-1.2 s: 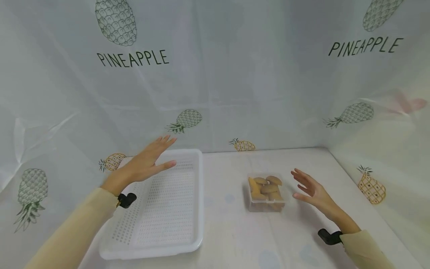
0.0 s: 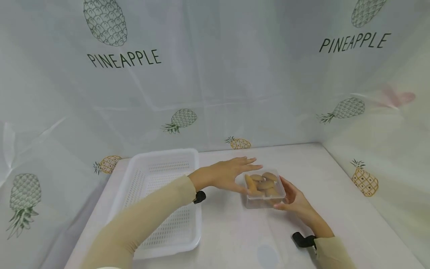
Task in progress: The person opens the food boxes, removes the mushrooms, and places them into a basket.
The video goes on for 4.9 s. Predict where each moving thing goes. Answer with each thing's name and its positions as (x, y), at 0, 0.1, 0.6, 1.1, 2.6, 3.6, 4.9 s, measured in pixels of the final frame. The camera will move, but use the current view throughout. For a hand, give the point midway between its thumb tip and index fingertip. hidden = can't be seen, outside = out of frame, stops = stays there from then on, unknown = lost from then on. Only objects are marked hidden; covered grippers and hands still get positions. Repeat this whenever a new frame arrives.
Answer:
left hand: (259, 182) (265, 184) (278, 196) (279, 196) (283, 196) stops

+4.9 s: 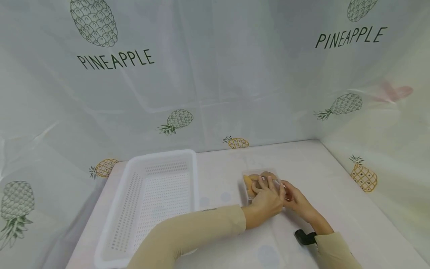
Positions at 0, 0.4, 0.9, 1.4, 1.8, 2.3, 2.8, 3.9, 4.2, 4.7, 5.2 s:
left hand: (283, 195) (284, 199) (284, 195) (276, 169) (273, 159) (268, 152) (261, 144) (251, 146) (250, 151) (249, 155) (249, 150)

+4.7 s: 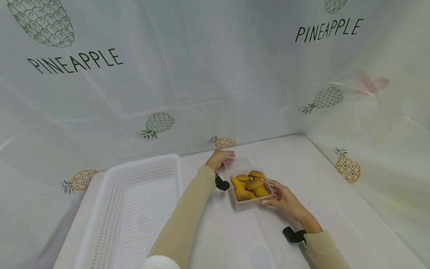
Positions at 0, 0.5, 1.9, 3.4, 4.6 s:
left hand: (236, 155) (235, 150) (236, 141) (245, 195) (241, 188)
right hand: (266, 193) (266, 192) (270, 182) stops

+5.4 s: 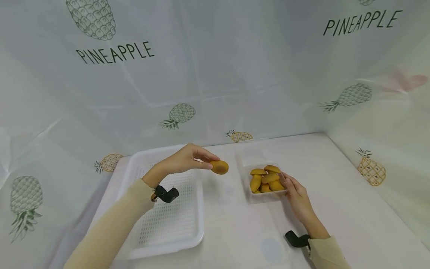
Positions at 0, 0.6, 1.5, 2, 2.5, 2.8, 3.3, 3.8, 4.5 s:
yellow-brown mushroom: (219, 167) (177, 166) (185, 186) stops
left hand: (216, 166) (173, 166) (165, 172) (183, 160) (208, 151) (227, 150) (257, 159) (274, 173) (276, 179)

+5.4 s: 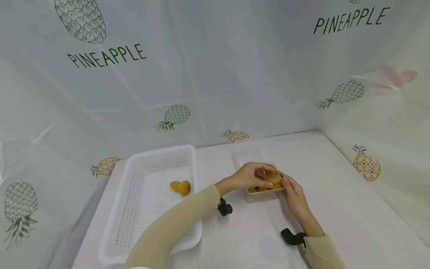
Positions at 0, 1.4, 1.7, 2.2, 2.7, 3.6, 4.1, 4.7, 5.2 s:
yellow-brown mushroom: (273, 179) (242, 150) (231, 147) (205, 145) (184, 154) (183, 172) stops
left hand: (277, 180) (241, 145) (230, 141) (203, 139) (179, 149) (176, 154) (199, 144) (237, 145) (262, 159)

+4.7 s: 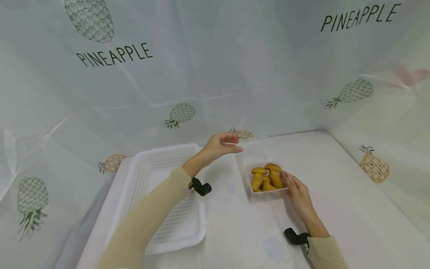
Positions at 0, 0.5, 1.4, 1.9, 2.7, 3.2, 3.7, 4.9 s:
yellow-brown mushroom: (274, 175) (274, 175) (274, 175) (276, 175) (276, 176) (277, 176) (276, 177) (258, 163)
left hand: (242, 144) (267, 158) (274, 165) (275, 168) (280, 171) (281, 170) (282, 172) (261, 156)

